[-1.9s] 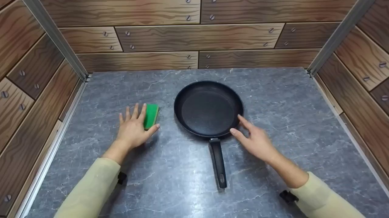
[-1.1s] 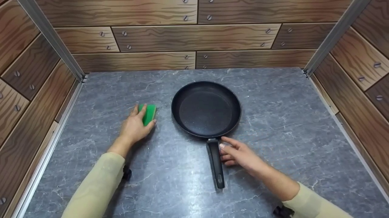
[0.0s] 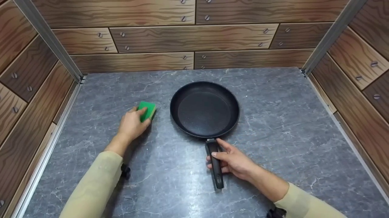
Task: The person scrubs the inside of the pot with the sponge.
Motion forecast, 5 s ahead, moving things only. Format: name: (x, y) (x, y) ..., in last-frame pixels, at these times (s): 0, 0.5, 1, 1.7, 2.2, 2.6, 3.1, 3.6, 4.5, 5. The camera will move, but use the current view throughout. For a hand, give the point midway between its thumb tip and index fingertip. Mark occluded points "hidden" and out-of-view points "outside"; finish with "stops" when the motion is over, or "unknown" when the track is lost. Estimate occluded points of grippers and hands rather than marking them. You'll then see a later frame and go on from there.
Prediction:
green and yellow sponge: (145, 112) (165, 103) (184, 112) (189, 123) (194, 127) (197, 129) (206, 131) (213, 130) (230, 123) (234, 116)
left hand: (156, 115) (172, 109) (189, 117) (195, 127) (200, 132) (202, 133) (209, 135) (215, 134) (232, 126) (235, 120)

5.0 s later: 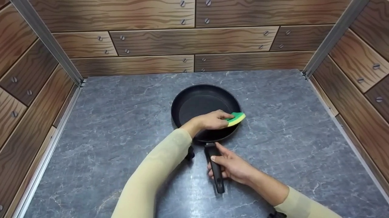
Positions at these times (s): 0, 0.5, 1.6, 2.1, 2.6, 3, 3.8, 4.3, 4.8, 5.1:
green and yellow sponge: (234, 119) (233, 117) (230, 109) (229, 105) (223, 99) (216, 94) (201, 91) (194, 92) (187, 94) (184, 96)
left hand: (235, 123) (237, 122) (234, 116) (232, 112) (228, 106) (222, 101) (208, 98) (201, 99) (193, 101) (187, 105)

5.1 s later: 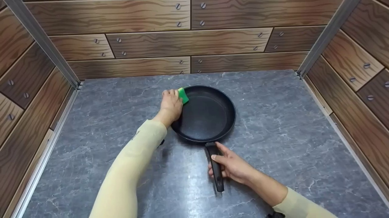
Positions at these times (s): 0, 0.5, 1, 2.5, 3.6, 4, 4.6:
green and yellow sponge: (181, 97) (176, 100) (176, 102) (177, 116) (182, 125) (184, 129) (189, 132)
left hand: (184, 106) (179, 111) (179, 115) (183, 127) (190, 133) (191, 135) (194, 137)

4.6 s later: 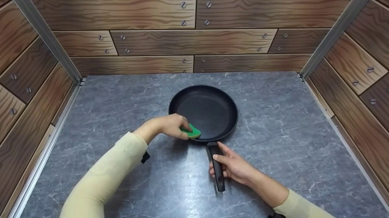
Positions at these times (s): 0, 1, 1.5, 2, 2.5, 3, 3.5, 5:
green and yellow sponge: (191, 131) (206, 136) (212, 135) (216, 135) (223, 132) (229, 125) (229, 119) (221, 110)
left hand: (196, 137) (211, 139) (215, 138) (219, 137) (226, 135) (233, 129) (233, 126) (225, 119)

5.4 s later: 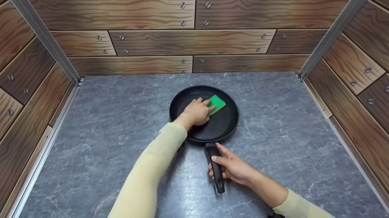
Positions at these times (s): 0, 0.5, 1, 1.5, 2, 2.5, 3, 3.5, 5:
green and yellow sponge: (213, 105) (207, 102) (199, 101) (194, 102) (190, 103) (189, 106) (189, 110) (190, 115) (200, 126)
left hand: (218, 114) (212, 111) (206, 110) (201, 111) (196, 113) (194, 115) (193, 118) (193, 123) (201, 134)

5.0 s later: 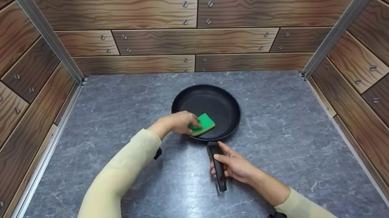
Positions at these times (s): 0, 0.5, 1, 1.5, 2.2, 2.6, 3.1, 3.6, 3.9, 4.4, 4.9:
green and yellow sponge: (202, 125) (206, 127) (213, 129) (219, 129) (226, 120) (226, 115) (220, 108) (212, 105) (205, 104) (196, 104) (194, 106)
left hand: (203, 133) (208, 135) (213, 137) (220, 137) (228, 129) (228, 125) (224, 118) (217, 114) (211, 113) (203, 113) (201, 116)

